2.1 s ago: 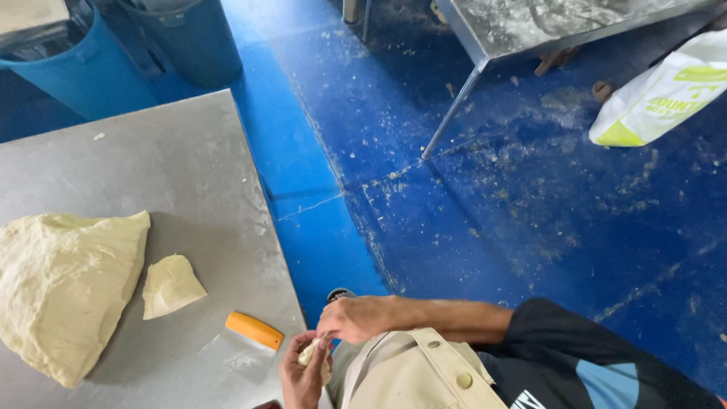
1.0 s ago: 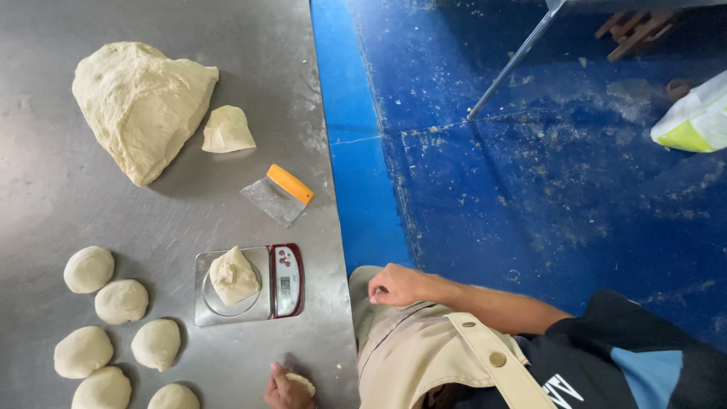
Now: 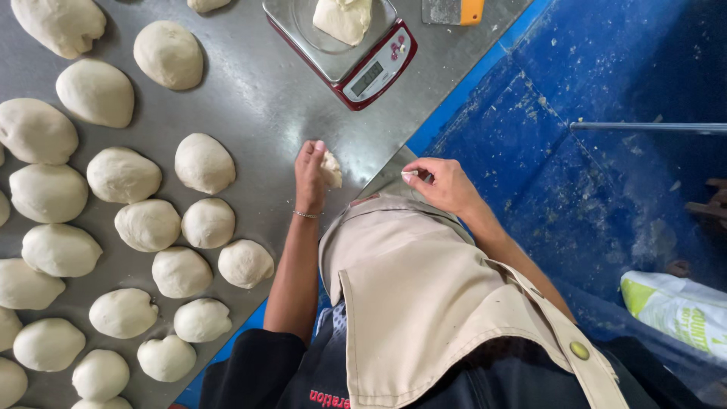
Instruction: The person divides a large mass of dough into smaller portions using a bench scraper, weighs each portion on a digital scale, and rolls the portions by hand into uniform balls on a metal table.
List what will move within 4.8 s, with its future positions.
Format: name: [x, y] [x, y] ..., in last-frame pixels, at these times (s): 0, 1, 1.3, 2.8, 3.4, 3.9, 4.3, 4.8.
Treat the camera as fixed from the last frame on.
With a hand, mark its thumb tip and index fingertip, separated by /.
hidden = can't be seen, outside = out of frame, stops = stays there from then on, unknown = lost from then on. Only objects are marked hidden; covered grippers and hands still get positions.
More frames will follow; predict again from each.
dough portion: [343, 18] outside outside outside outside outside [508, 0] outside
small dough lump: [331, 169] outside outside stops
tiny dough bit: [409, 175] hidden hidden outside stops
left hand: [317, 143]/[325, 153] outside outside outside outside outside outside outside
right hand: [406, 177]/[406, 171] outside outside outside outside outside outside outside

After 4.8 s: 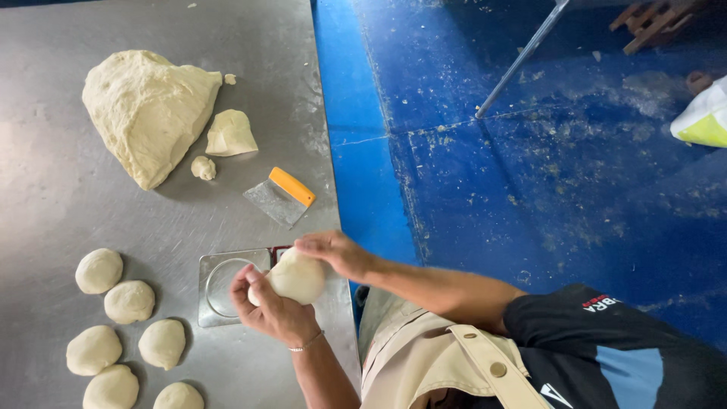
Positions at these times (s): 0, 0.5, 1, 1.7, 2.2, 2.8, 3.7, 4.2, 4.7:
bench scraper with orange handle: [282, 197] [282, 197] [282, 197] [282, 197] [318, 236] [290, 158] [343, 160] [350, 134] [357, 168]
dough portion: [294, 278] [319, 274] [341, 259] [239, 372] [98, 349] hidden hidden hidden hidden
dough portion: [231, 134] [231, 134] [231, 134] [231, 134] [231, 134] [231, 134] [272, 330] [279, 402] [279, 402]
small dough lump: [203, 168] [203, 168] [203, 168] [203, 168] [203, 168] [224, 244] [238, 222] stops
irregular dough piece: hidden hidden hidden hidden hidden hidden [265, 131] [265, 131] [304, 253]
left hand: [255, 279]/[259, 275] [321, 270]/[304, 259] [318, 258]/[325, 253] [231, 386]/[227, 369] [139, 328]/[132, 333] [258, 228]/[226, 232] [264, 344]/[257, 365] [291, 152]/[253, 161] [314, 273]/[301, 272]
right hand: [300, 242]/[290, 255] [311, 251]/[316, 264] [335, 224]/[327, 245] [267, 319]/[258, 302] [329, 235]/[329, 197] [294, 162]/[284, 143] [335, 171]/[323, 149] [345, 149]/[338, 127] [357, 187]/[345, 170]

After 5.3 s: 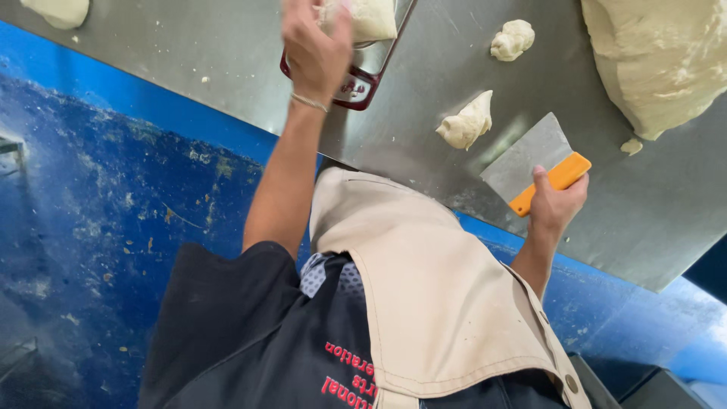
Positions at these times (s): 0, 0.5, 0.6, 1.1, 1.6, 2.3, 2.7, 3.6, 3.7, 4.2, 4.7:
bench scraper with orange handle: [536, 167] [568, 140] stops
dough portion: [366, 19] [402, 22] [476, 63] [658, 54] [714, 28] [671, 34] [601, 58] [406, 51] [355, 38] outside outside
small dough lump: [512, 40] [512, 40] [512, 40] [512, 40] [512, 40] [512, 40] [512, 40] [512, 40] [512, 40] [512, 40] [532, 43]
irregular dough piece: [467, 122] [467, 122] [467, 122] [467, 122] [467, 122] [467, 122] [467, 122] [467, 122] [467, 122] [515, 116] [548, 59]
left hand: [347, 5]/outside outside/[376, 16] [468, 62]/[440, 64] outside [703, 41]/outside [669, 15]/[651, 8] [597, 10]/[570, 29] [409, 57]/[405, 30] [343, 17]/[335, 3] [506, 60]/[537, 30] [548, 80]/[548, 31]
right hand: [538, 167]/[565, 159] [473, 104]/[460, 97] [500, 74]/[458, 69] [720, 44]/[654, 22] [677, 37]/[646, 40] [675, 39]/[630, 67] [623, 72]/[591, 44] [442, 37]/[423, 41] [440, 45]/[428, 38] [504, 122]/[526, 104] [576, 91]/[551, 55]

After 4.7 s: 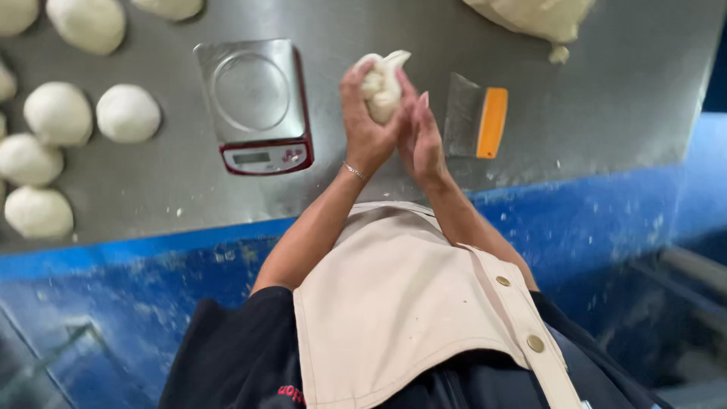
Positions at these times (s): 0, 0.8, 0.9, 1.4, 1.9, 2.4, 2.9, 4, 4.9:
bench scraper with orange handle: [477, 118] [477, 118] [477, 118] [477, 118] [490, 89] [543, 71] [543, 69] hidden [527, 84]
large dough mass: [534, 16] [534, 16] [534, 16] [534, 16] [534, 16] outside [381, 21] [404, 27] [436, 70]
irregular dough piece: [386, 91] [134, 177] stops
tiny dough bit: [559, 53] [495, 94] [447, 107] hidden hidden hidden hidden hidden hidden
left hand: [399, 105]/[369, 73] [157, 120]/[170, 111] [235, 143]/[240, 141] [297, 135]/[290, 125] [353, 27]/outside outside [306, 71]/[268, 42] outside [454, 130]/[456, 73]
right hand: [428, 103]/[399, 78] [507, 84]/[509, 72] [460, 102]/[471, 90] [401, 151]/[402, 143] [492, 97]/[503, 96] [546, 80]/[537, 73] [535, 58]/[573, 41] outside [509, 95]/[526, 77]

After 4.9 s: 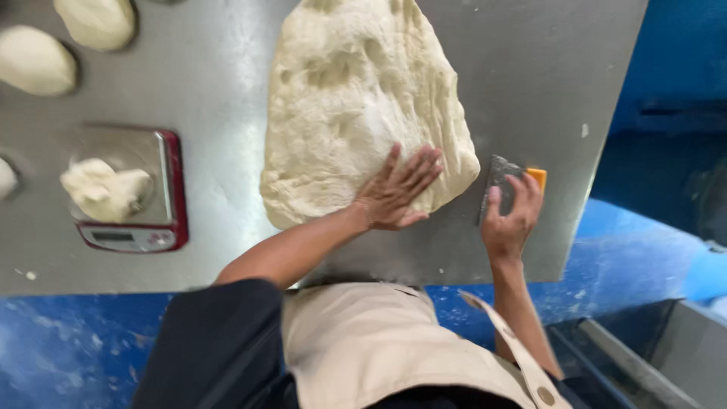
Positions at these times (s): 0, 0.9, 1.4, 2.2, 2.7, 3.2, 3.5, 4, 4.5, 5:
bench scraper with orange handle: [511, 187] outside [112, 248] [186, 242] [28, 200] [375, 186] [455, 376] outside outside outside
long dough strip: hidden hidden hidden [293, 151] [223, 108] [191, 108] [342, 333] [382, 316] [379, 306] [390, 306]
left hand: [431, 217]/[444, 162] [363, 211]/[308, 168] [334, 206]/[317, 168] [282, 182]/[275, 106] [231, 88]/[242, 39] [224, 158]/[218, 69] outside/[357, 319] [300, 307]/[303, 283] [292, 315]/[288, 304] [280, 307]/[279, 301]
right hand: [493, 190]/[512, 176] [381, 247]/[411, 233] [348, 202]/[369, 180] [375, 226]/[406, 195] [351, 189]/[368, 152] [506, 146]/[567, 139] [492, 337]/[517, 341] [493, 337]/[518, 342] [440, 344]/[474, 345] [310, 309]/[321, 291]

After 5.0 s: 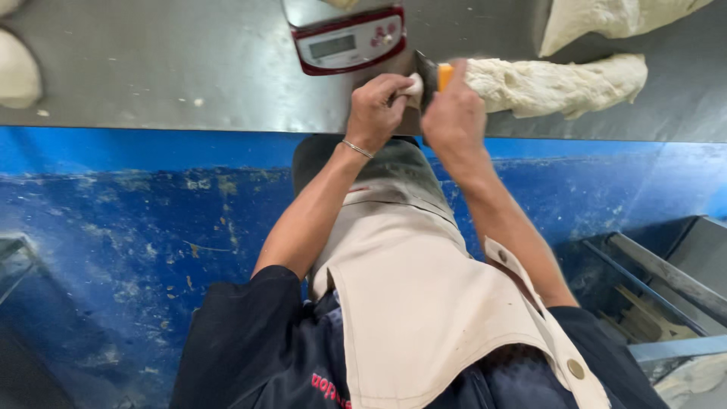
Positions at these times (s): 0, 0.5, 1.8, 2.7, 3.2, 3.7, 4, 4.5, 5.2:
bench scraper with orange handle: [435, 77] [441, 131] [290, 40] [382, 158] [306, 75] outside [375, 136] [441, 62] [441, 62]
small dough scrap: hidden hidden hidden [168, 74] [184, 50] [199, 26] [208, 12] [329, 146] [212, 116]
left hand: [404, 94]/[411, 77] [352, 3]/outside [311, 21]/[293, 4] [166, 55]/[162, 46] unknown
right hand: [439, 95]/[460, 65] [445, 124]/[468, 100] [348, 56]/[343, 17] [409, 154]/[423, 130] [349, 81]/[363, 50] outside [399, 111]/[418, 84] [403, 145]/[414, 94] [375, 100]/[374, 91]

